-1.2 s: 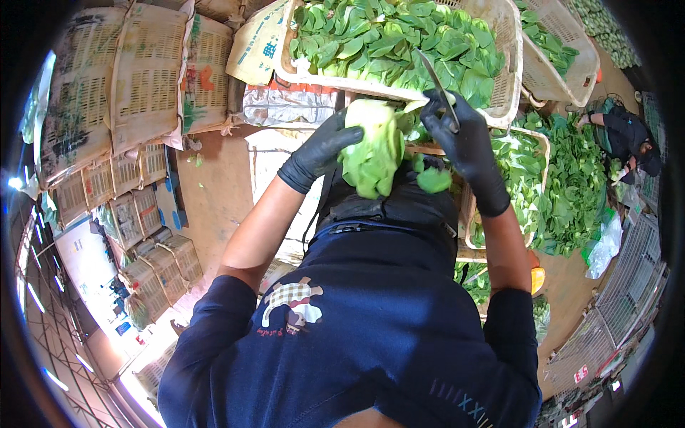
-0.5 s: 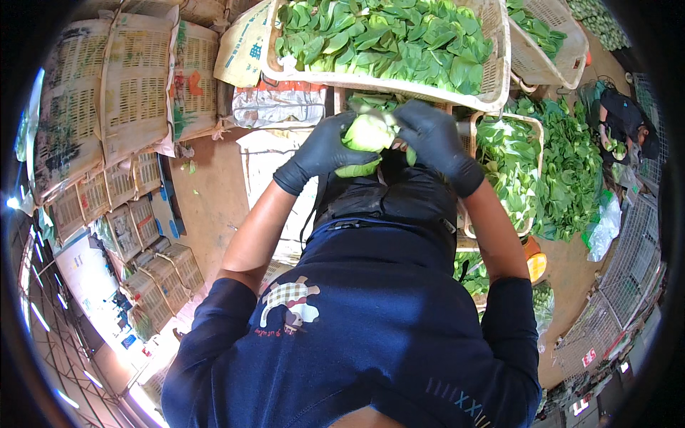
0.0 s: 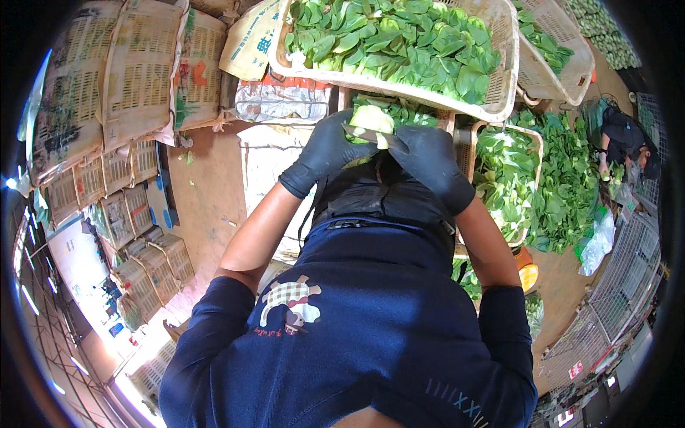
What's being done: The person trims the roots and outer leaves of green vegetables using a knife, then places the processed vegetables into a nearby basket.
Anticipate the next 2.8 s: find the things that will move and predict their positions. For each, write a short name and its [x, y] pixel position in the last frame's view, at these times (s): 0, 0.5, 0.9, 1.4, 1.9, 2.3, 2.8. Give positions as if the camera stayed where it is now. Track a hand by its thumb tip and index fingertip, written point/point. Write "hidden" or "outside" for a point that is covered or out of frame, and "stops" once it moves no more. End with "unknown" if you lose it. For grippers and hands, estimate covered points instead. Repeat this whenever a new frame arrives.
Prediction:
small knife: [377, 138] [436, 122] [448, 120] [510, 196] [466, 225] [445, 199] [430, 85]
green bok choy head: [369, 126] [371, 133] [406, 142] [502, 164] hidden hidden hidden
left hand: [375, 148]/[366, 118] [386, 152]/[369, 115] [362, 113]/[364, 110] [335, 102]/[327, 87] [334, 72]/[335, 71] [331, 64]/[341, 65] [361, 45]/[357, 23]
right hand: [387, 143]/[405, 144] [427, 139]/[434, 136] [438, 122]/[433, 107] [525, 177]/[520, 170] [487, 211]/[480, 209] [428, 198]/[424, 201] [393, 99]/[416, 81]

